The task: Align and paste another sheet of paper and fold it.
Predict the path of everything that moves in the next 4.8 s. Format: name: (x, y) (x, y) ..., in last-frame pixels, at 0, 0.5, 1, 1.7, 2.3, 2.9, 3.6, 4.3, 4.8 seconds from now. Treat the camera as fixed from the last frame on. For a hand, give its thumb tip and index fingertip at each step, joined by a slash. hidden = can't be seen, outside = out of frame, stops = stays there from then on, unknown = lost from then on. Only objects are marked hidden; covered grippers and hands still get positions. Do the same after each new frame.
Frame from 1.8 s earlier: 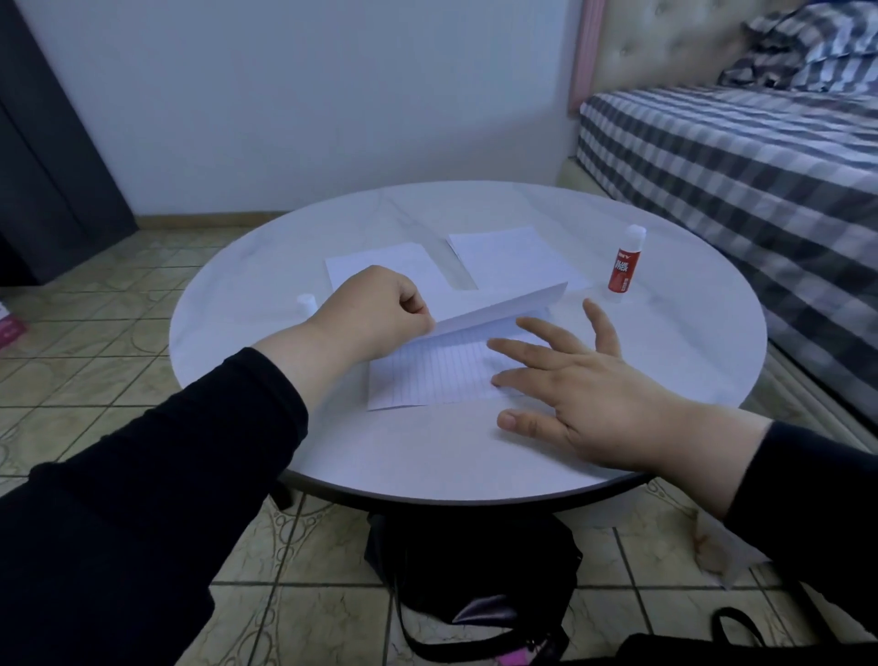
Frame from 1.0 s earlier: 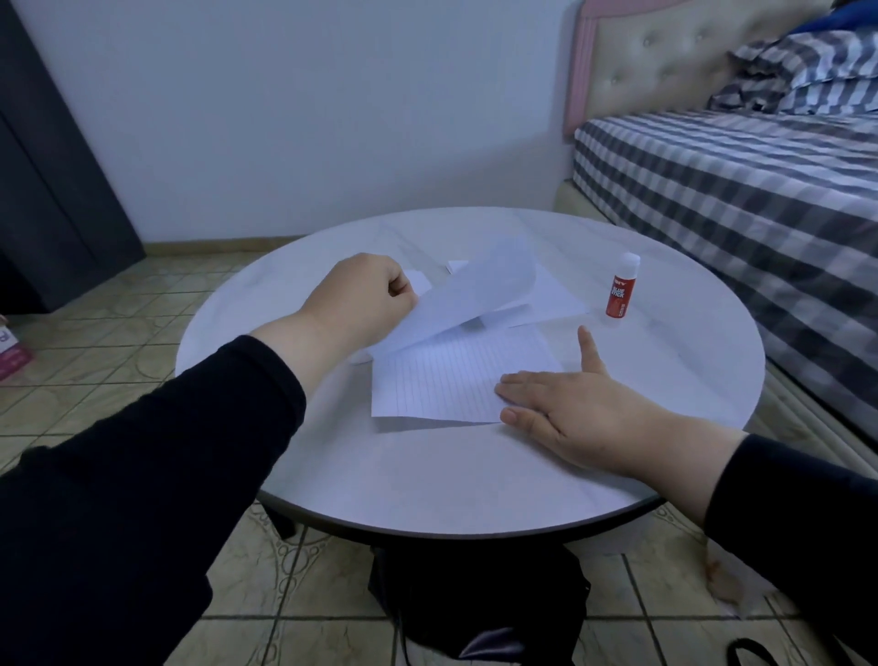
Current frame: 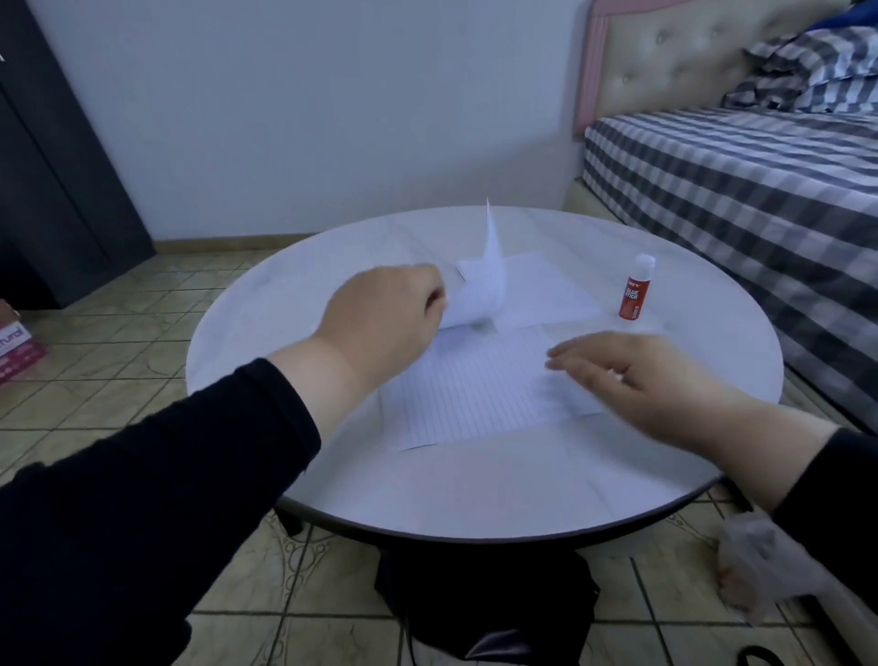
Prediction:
plain white paper sheet: (469, 288) (501, 364) (495, 368) (490, 373) (484, 369) (461, 370) (466, 370) (457, 388) (457, 391)
left hand: (440, 288)/(430, 297) (463, 384)/(459, 393) (454, 398)/(450, 400) (455, 402)/(451, 405) (449, 391)/(441, 401) (356, 421)/(361, 412) (359, 454)/(381, 433) (352, 456)/(379, 427) (351, 458)/(378, 429)
right hand: (567, 360)/(543, 362) (611, 378)/(593, 354) (608, 389)/(587, 372) (583, 414)/(567, 393) (526, 398)/(522, 380) (490, 403)/(472, 401) (516, 408)/(496, 404) (497, 415)/(488, 418) (498, 424)/(483, 424)

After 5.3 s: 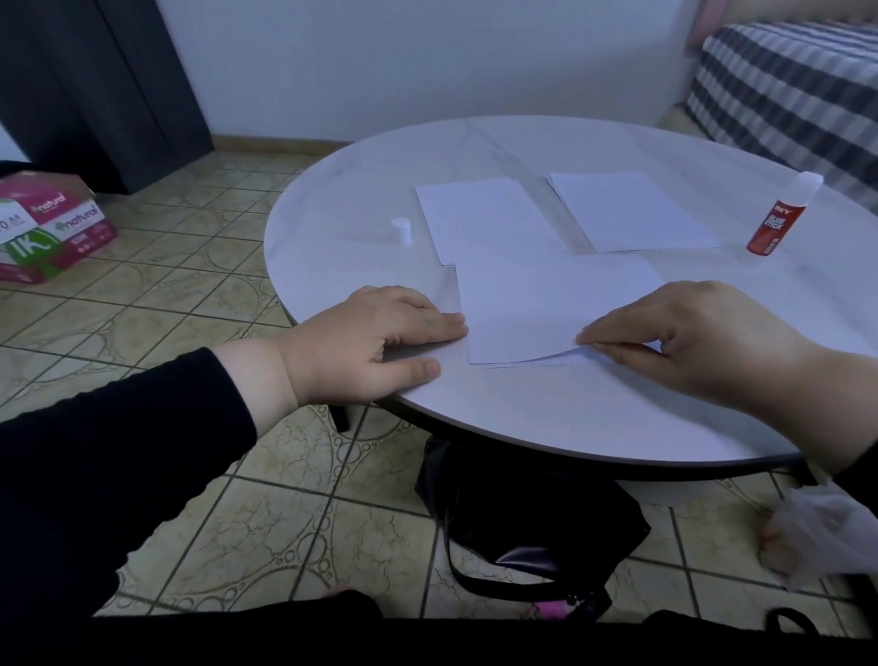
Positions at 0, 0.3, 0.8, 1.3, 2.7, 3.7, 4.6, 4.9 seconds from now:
plain white paper sheet: (557, 306) (558, 307) (568, 309) (558, 342) (607, 149) (617, 161) (594, 207) (605, 203)
lined paper sheet: (542, 358) (541, 361) (539, 366) hidden hidden (436, 356) (478, 239) (482, 232)
left hand: (438, 362)/(464, 325) (458, 335)/(476, 304) (483, 391)/(496, 336) (478, 442)/(493, 373) outside outside outside/(556, 2) outside
right hand: (603, 344)/(584, 341) (603, 346)/(582, 347) (613, 354)/(592, 355) (595, 403)/(570, 382) outside outside outside outside

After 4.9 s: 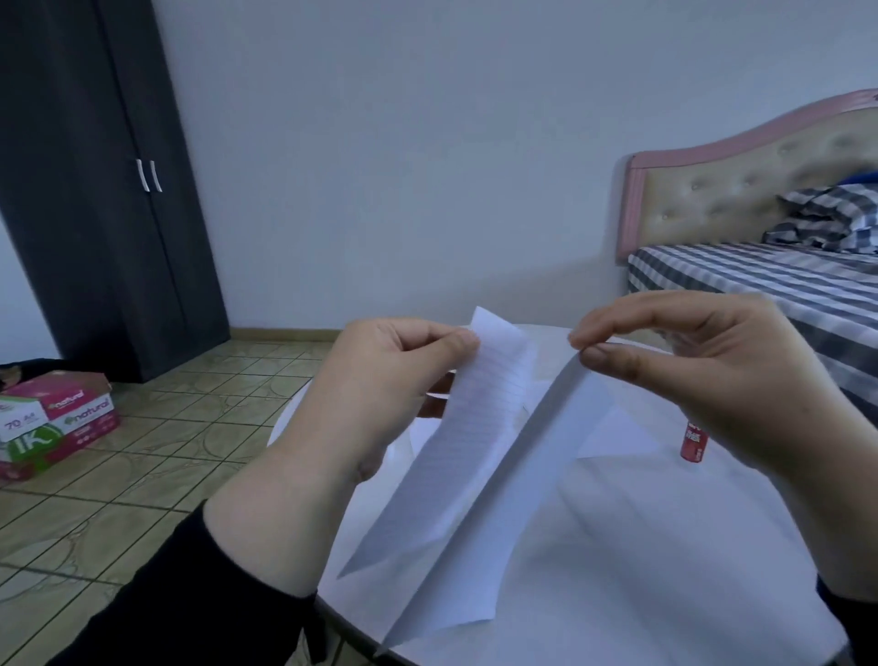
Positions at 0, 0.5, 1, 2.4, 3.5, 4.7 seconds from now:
plain white paper sheet: (505, 508) (546, 512) (540, 517) (553, 425) (537, 406) (535, 411)
lined paper sheet: (456, 446) (435, 584) (425, 567) (513, 528) hidden hidden
left hand: (470, 341)/(484, 357) (536, 365)/(557, 380) (527, 359)/(559, 379) (421, 382)/(422, 371) (424, 347)/(419, 360) (409, 348)/(407, 362)
right hand: (586, 358)/(581, 351) (557, 347)/(555, 336) (553, 352)/(551, 309) (633, 334)/(642, 326) stops

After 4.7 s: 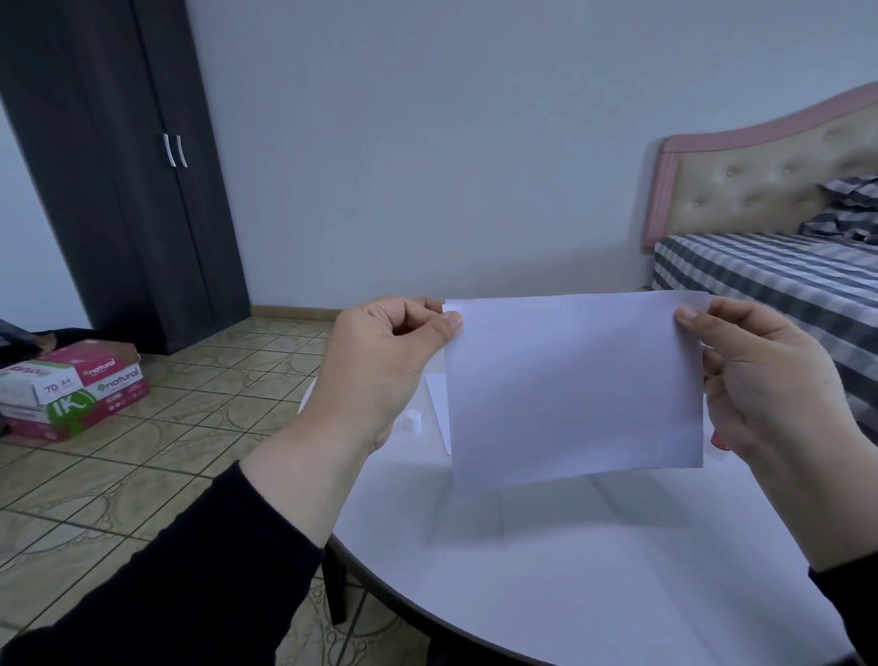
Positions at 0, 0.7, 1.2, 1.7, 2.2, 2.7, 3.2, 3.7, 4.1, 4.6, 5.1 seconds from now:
plain white paper sheet: (576, 387) (560, 388) (548, 401) (535, 409) hidden hidden hidden hidden hidden hidden hidden
lined paper sheet: hidden hidden hidden hidden (547, 521) (547, 525) (548, 521) (568, 530) (544, 527) stops
left hand: (452, 320)/(449, 335) (438, 313)/(430, 332) (425, 318)/(406, 337) (423, 344)/(429, 337) (444, 576)/(447, 574) (450, 583)/(460, 577) (514, 567)/(495, 570) (569, 557)/(570, 514) (559, 558)/(573, 497) (523, 564)/(491, 462) (522, 535)/(509, 467)
right hand: (681, 309)/(697, 305) (668, 314)/(678, 311) (657, 321)/(659, 319) (646, 352)/(653, 342) (674, 582)/(658, 563) (682, 582)/(664, 571) (673, 578)/(650, 574) (618, 537)/(574, 508) (607, 494)/(586, 457) (597, 504)/(598, 453) (542, 504)/(532, 457)

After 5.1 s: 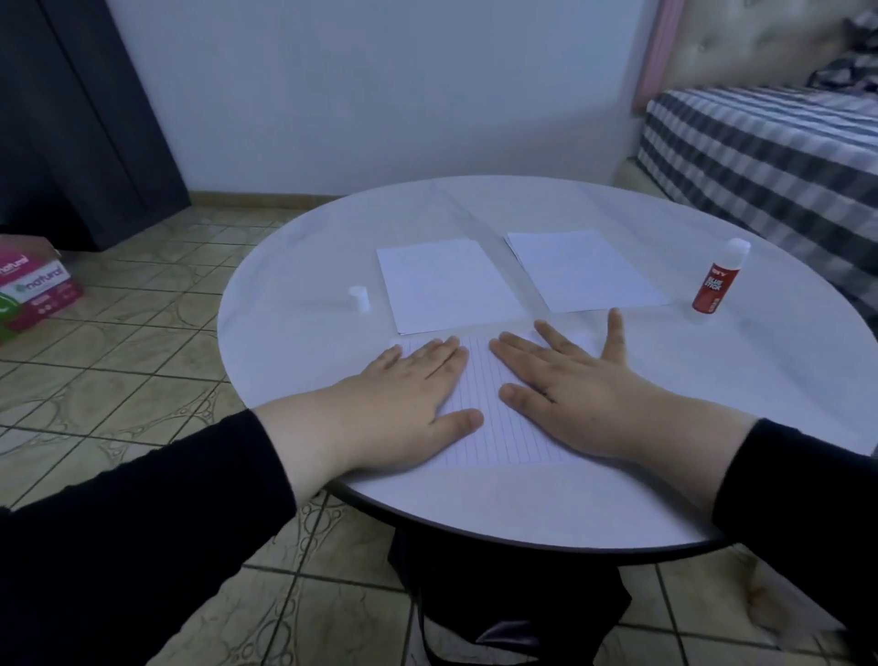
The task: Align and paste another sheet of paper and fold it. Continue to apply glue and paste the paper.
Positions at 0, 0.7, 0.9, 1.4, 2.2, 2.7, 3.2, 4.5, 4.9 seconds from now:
plain white paper sheet: hidden hidden hidden hidden (529, 276) (561, 281) (715, 282) (802, 304) (805, 293)
lined paper sheet: (494, 401) (494, 401) (497, 407) (509, 447) hidden hidden hidden hidden hidden
left hand: (478, 412)/(466, 343) (432, 473)/(423, 350) (419, 467)/(411, 350) (458, 567)/(489, 443) (412, 249)/(413, 246) (447, 284)/(437, 284) (568, 303)/(559, 318) (719, 385)/(691, 326) (654, 376)/(640, 346)
right hand: (502, 378)/(493, 330) (596, 458)/(567, 357) (633, 477)/(583, 366) (654, 639)/(561, 448) (682, 290)/(665, 279) (694, 243)/(684, 238) (792, 293)/(803, 286) (796, 328)/(781, 305) (809, 313)/(783, 309)

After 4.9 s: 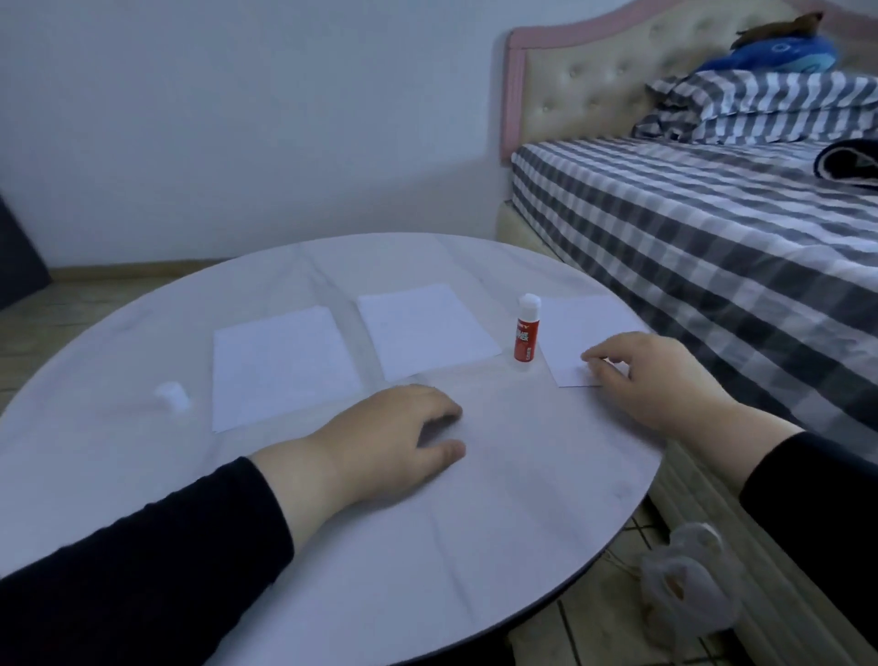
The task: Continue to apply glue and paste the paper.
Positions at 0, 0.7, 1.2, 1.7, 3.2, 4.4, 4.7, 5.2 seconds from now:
lined paper sheet: (425, 330) (418, 335) (438, 388) (431, 408) (424, 402) (397, 482) (395, 482) (387, 473)
plain white paper stack: (284, 364) (270, 363) (238, 372) stops
red and white glue stick: (527, 330) (527, 330) (527, 330) (527, 330) (527, 330) (533, 325) (522, 332) (485, 392)
left hand: (463, 440)/(460, 407) (338, 429)/(325, 382) (329, 410)/(318, 401) (367, 455)/(374, 414) (337, 429)/(356, 419) (353, 508)/(386, 447) (354, 507)/(389, 452) (421, 492)/(436, 432)
right hand: (596, 354)/(582, 351) (397, 397)/(403, 360) (438, 474)/(444, 423) (489, 477)/(470, 446) (496, 445)/(487, 430) (512, 338)/(538, 327) (507, 346)/(516, 351) (479, 395)/(484, 380)

